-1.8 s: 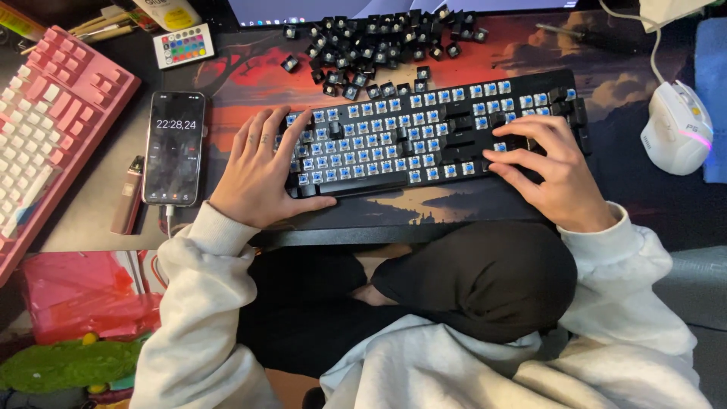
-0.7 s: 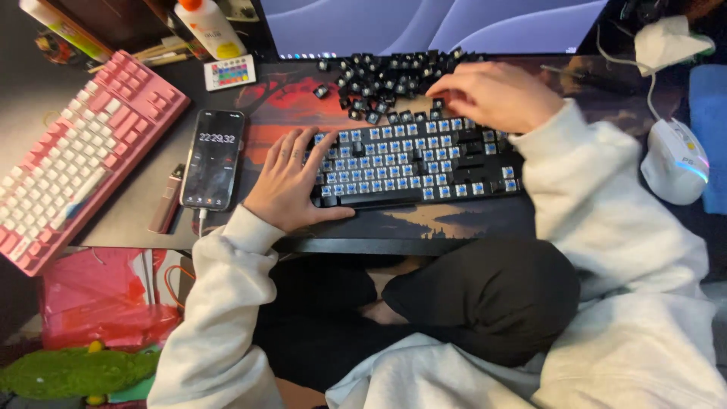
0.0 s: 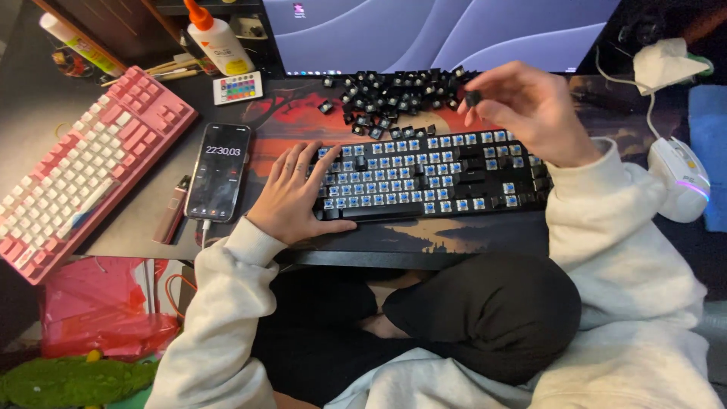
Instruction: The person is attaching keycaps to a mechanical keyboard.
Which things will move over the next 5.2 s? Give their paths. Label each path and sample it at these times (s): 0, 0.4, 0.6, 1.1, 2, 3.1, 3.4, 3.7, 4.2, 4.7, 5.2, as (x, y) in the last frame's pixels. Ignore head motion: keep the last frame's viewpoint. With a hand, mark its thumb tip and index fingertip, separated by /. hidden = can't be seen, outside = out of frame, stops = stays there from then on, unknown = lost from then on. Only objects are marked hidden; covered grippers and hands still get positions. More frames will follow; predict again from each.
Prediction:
black keycap: (473, 98) (507, 111) (508, 113) (534, 126) (563, 167) (565, 172) (566, 176) (565, 174) hidden hidden hidden
left hand: (353, 228)/(332, 145) (354, 228)/(338, 146) (354, 226)/(340, 145) (357, 225)/(344, 142) (354, 229)/(339, 148) (356, 226)/(346, 144) (358, 228)/(349, 145) (356, 227)/(345, 145) (357, 229)/(341, 147) stops
right hand: (477, 112)/(470, 95) (515, 125)/(513, 99) (516, 128)/(510, 105) (537, 140)/(543, 121) (564, 184)/(567, 177) (564, 180)/(571, 175) (561, 184)/(568, 178) (560, 193)/(561, 182) (537, 156)/(548, 158) (426, 131)/(434, 121) (470, 107)/(459, 100)

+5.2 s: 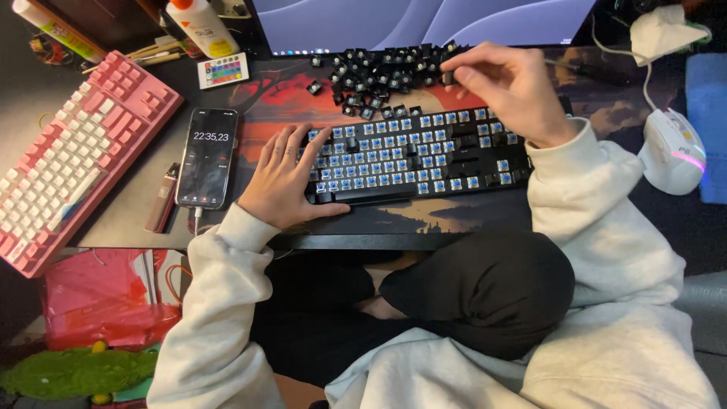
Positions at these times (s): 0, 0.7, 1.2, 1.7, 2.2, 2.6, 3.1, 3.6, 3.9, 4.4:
black keycap: (448, 77) (464, 91) (444, 130) (441, 121) (418, 161) (399, 184) (401, 176) (399, 177) (400, 171) (396, 171)
left hand: (346, 211)/(323, 126) (348, 210)/(327, 128) (349, 212)/(328, 128) (368, 216)/(380, 171) (372, 216)/(385, 180) (370, 215)/(386, 178) (371, 215)/(394, 178) (370, 213)/(392, 179) (369, 210)/(391, 177) (374, 208)/(383, 175)
right hand: (459, 77)/(447, 70) (474, 104)/(461, 79) (448, 132)/(443, 120) (448, 127)/(431, 112) (425, 170)/(411, 150) (407, 193)/(400, 178) (432, 175)/(403, 180) (431, 170)/(405, 176) (431, 178)/(404, 180) (417, 179)/(398, 177)

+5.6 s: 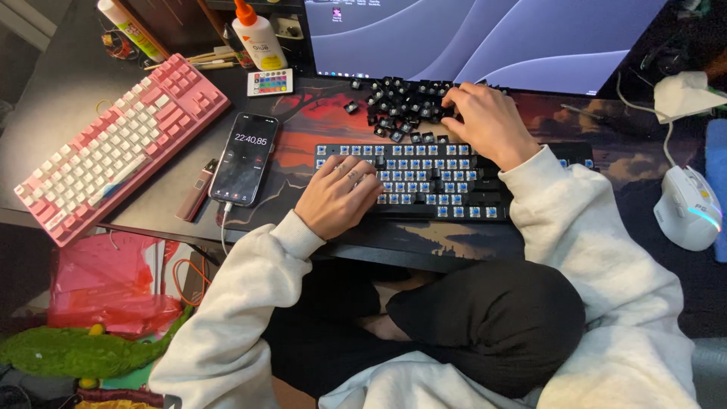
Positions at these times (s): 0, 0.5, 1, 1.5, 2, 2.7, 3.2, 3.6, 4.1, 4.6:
black keycap: (448, 112) (449, 114) (453, 91) (462, 84) (466, 86) (528, 152) (514, 162) stops
left hand: (381, 189)/(374, 182) (380, 190)/(385, 173) (382, 193)/(373, 183) (355, 172)/(368, 153) (358, 172)/(363, 156) (363, 177)/(365, 153) stops
right hand: (444, 122)/(447, 102) (446, 122)/(451, 106) (446, 103)/(462, 84) (457, 98)/(470, 80) (468, 100)/(456, 81) (523, 164)/(527, 145) (516, 172)/(521, 159) (516, 170)/(521, 156) (513, 173)/(517, 160) (514, 173)/(519, 162)

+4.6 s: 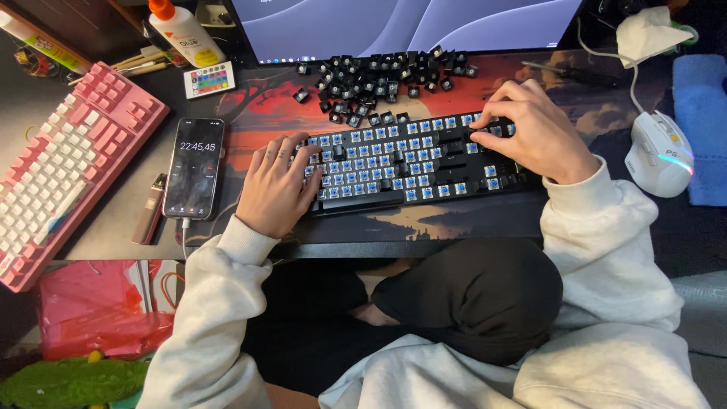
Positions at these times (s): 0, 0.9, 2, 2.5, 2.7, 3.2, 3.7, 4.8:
black keycap: hidden hidden hidden (435, 79) (438, 81) (444, 94) (458, 82) (428, 138)
right hand: (476, 141)/(480, 129) (477, 133)/(485, 107) (495, 85)/(508, 83) (438, 88)/(440, 71) (435, 89)/(444, 74) (445, 100)/(444, 83) (449, 97)/(462, 72) (426, 153)/(433, 130)

